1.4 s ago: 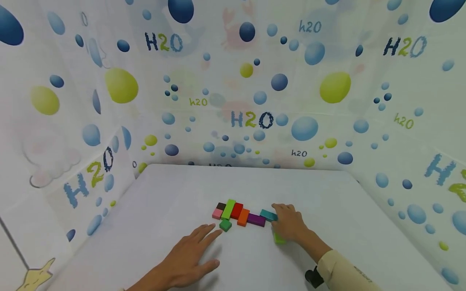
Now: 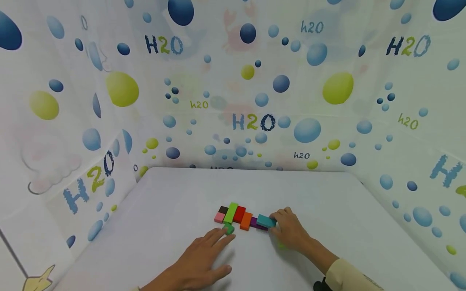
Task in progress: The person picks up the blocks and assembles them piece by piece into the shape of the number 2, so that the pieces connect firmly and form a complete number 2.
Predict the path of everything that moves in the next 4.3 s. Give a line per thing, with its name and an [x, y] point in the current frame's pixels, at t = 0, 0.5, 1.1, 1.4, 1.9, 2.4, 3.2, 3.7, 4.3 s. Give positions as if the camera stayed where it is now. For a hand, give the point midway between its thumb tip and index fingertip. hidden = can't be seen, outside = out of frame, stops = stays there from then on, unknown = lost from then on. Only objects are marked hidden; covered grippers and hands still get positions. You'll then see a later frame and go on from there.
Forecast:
teal rectangular block: [267, 221] [260, 244] [256, 266] [256, 271] [255, 278] stops
left hand: [228, 250] [234, 258] unknown
right hand: [264, 224] [257, 246] [254, 268] [251, 273] [250, 281] [249, 261] [239, 216] [230, 212] [225, 211]

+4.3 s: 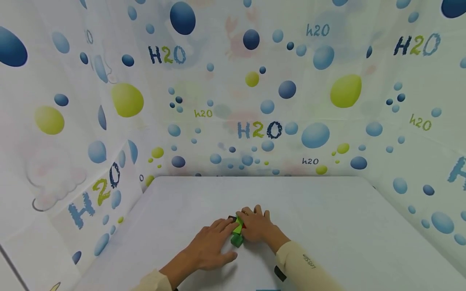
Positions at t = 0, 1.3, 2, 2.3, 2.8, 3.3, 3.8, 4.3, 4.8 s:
long lime green block: [238, 225] [238, 225] [238, 254] [237, 272] outside outside outside [249, 286] [249, 286]
left hand: [233, 237] [224, 242] [221, 256] [221, 263] [224, 273] [223, 274] [224, 270] [229, 262] [230, 261]
right hand: [234, 221] [240, 228] [239, 258] [237, 275] outside outside outside [250, 288] [250, 284]

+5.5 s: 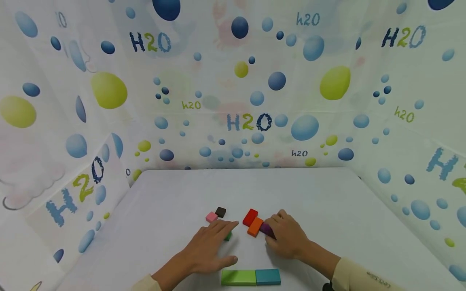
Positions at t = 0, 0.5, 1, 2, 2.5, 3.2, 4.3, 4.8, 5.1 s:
purple rectangular block: [268, 230] [270, 230] [269, 229] [245, 249] [241, 255] [238, 259] stops
left hand: [232, 239] [236, 234] [232, 235] [225, 250] [224, 258] [224, 259] [224, 260] [227, 263] [230, 266]
right hand: [259, 231] [267, 231] [265, 230] [241, 248] [236, 253] [232, 257] [234, 252] [241, 242] [244, 235]

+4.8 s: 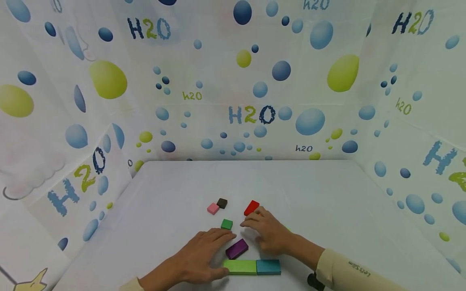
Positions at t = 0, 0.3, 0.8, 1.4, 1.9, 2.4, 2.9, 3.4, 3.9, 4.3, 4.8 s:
orange rectangular block: [257, 217] [257, 217] [252, 220] [253, 220] [254, 221] [253, 226] [252, 231] [250, 234] stops
left hand: [228, 253] [230, 256] [231, 257] [233, 259] [233, 263] stops
right hand: [242, 232] [245, 225] [249, 221] [250, 221] [251, 222] [250, 226] [248, 231] [246, 234] stops

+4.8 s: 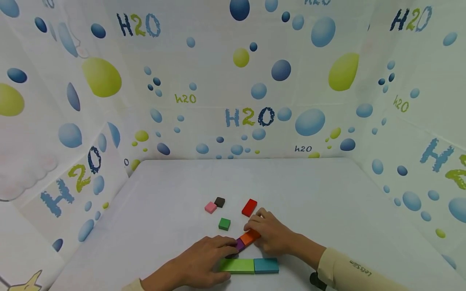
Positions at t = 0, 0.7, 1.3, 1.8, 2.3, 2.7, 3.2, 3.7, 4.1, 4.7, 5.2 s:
small lime green square block: hidden hidden [281, 232] [281, 232] [283, 232] [283, 232] [281, 231] [275, 230] [269, 230] [264, 227] [262, 224]
right hand: [243, 236] [255, 230] [262, 232] [270, 232] [275, 234] [278, 232] [276, 232] [269, 231] [264, 231] [259, 228] [257, 227]

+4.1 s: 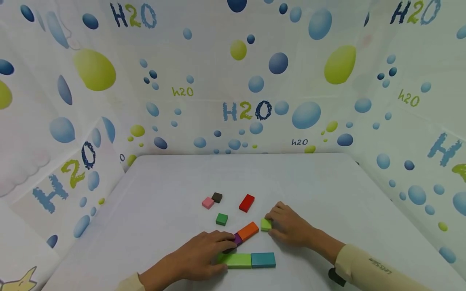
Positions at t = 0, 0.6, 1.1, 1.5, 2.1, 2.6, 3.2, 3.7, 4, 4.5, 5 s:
right hand: [261, 226] [256, 223] [254, 222] [254, 222] [254, 224] [252, 222] [233, 216] [217, 219] [217, 219] [218, 220] [221, 216]

